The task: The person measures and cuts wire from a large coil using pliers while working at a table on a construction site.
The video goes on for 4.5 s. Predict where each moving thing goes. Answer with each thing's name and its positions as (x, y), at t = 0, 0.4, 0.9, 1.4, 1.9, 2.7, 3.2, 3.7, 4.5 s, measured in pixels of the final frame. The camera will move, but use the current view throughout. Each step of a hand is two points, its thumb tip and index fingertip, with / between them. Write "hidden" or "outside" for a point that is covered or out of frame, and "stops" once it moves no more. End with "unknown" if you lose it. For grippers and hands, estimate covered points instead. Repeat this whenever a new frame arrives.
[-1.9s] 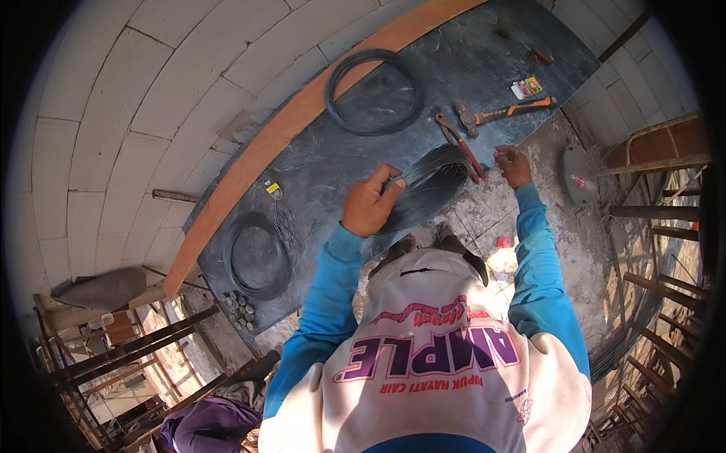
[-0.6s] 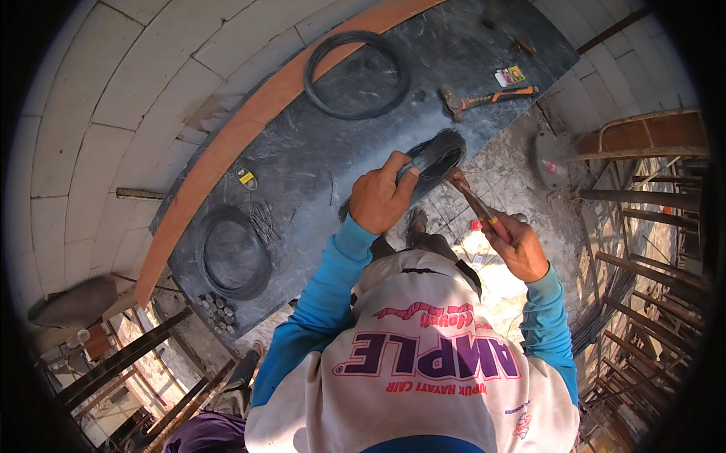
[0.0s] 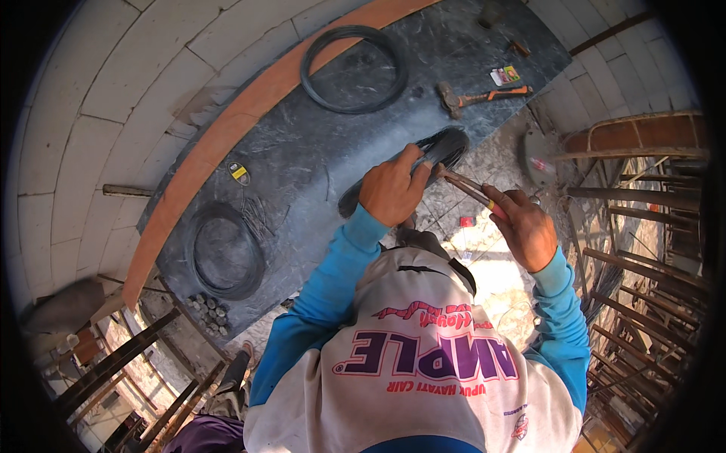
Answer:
red-handled cutting pliers: (474, 193) (468, 187) (456, 209) (455, 192) (447, 185) (483, 212) (484, 231) (462, 217) (450, 203)
left hand: (427, 165)/(419, 159) (426, 155)/(419, 153) (421, 155)/(415, 155) (411, 148)/(405, 150) (400, 144)/(396, 145) (407, 149)/(401, 148) (431, 150)/(422, 149) (425, 153)/(417, 152) (419, 154)/(408, 153)
right hand: (495, 217)/(491, 188) (486, 215)/(487, 187) (459, 248)/(469, 243) (464, 220)/(475, 186) (456, 238)/(455, 180) (489, 224)/(493, 221) (492, 250)/(486, 234) (467, 230)/(459, 212) (448, 224)/(445, 207)

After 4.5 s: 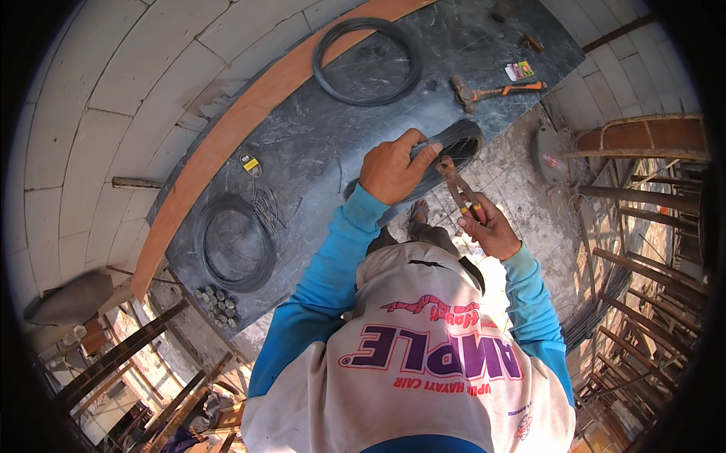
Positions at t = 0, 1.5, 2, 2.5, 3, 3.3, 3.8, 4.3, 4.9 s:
large coil of dark wire: (421, 162) (428, 143) (407, 136) (407, 140) (412, 144) (412, 147) (409, 150) stops
red-handled cutting pliers: (464, 198) (433, 183) (462, 179) (505, 164) (442, 194) (434, 188) (437, 191) (438, 195) (448, 192)
left hand: (434, 148)/(423, 147) (413, 123)/(399, 123) (397, 116)/(384, 121) (396, 114)/(381, 122) (400, 118)/(392, 127) (405, 124)/(396, 130) (403, 131)/(395, 137) (402, 132)/(397, 138) (408, 131)/(402, 135)
right hand: (461, 220)/(459, 203) (431, 210)/(434, 207) (449, 193)/(452, 199) (498, 170)/(496, 148) (444, 203)/(433, 196) (438, 193)/(424, 181) (443, 196)/(429, 184) (428, 212)/(428, 206) (458, 181)/(430, 200)

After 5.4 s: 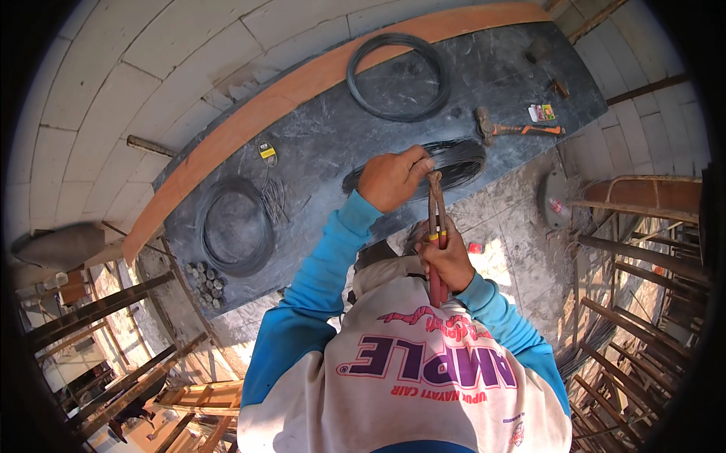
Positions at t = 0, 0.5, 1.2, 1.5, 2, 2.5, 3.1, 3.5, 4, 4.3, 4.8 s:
large coil of dark wire: (420, 170) (420, 166) (425, 167) (423, 167) (423, 169) (423, 168) (422, 169) (426, 168) (425, 163) (431, 166) (434, 165)
red-handled cutting pliers: (438, 232) (432, 222) (436, 213) (437, 222) (439, 230) (432, 220) (428, 225) (440, 226) (446, 229) (465, 219) (459, 225)
left hand: (430, 162)/(422, 165) (412, 152)/(409, 156) (416, 148)/(411, 152) (412, 152)/(409, 155) (423, 161)/(418, 164) (416, 157)/(413, 161) (412, 157)/(409, 160) (418, 155)/(414, 160) (418, 158)/(406, 150) (417, 169)/(404, 154) (415, 166)/(412, 145)
right hand: (419, 247)/(427, 229) (432, 221)/(413, 222) (419, 222)/(422, 219) (427, 223)/(422, 223) (449, 212)/(422, 228) (423, 244)/(440, 221) (423, 250)/(415, 233) (454, 250)/(415, 243) (454, 259)/(440, 229) (466, 247)/(457, 218) (463, 256)/(451, 229)

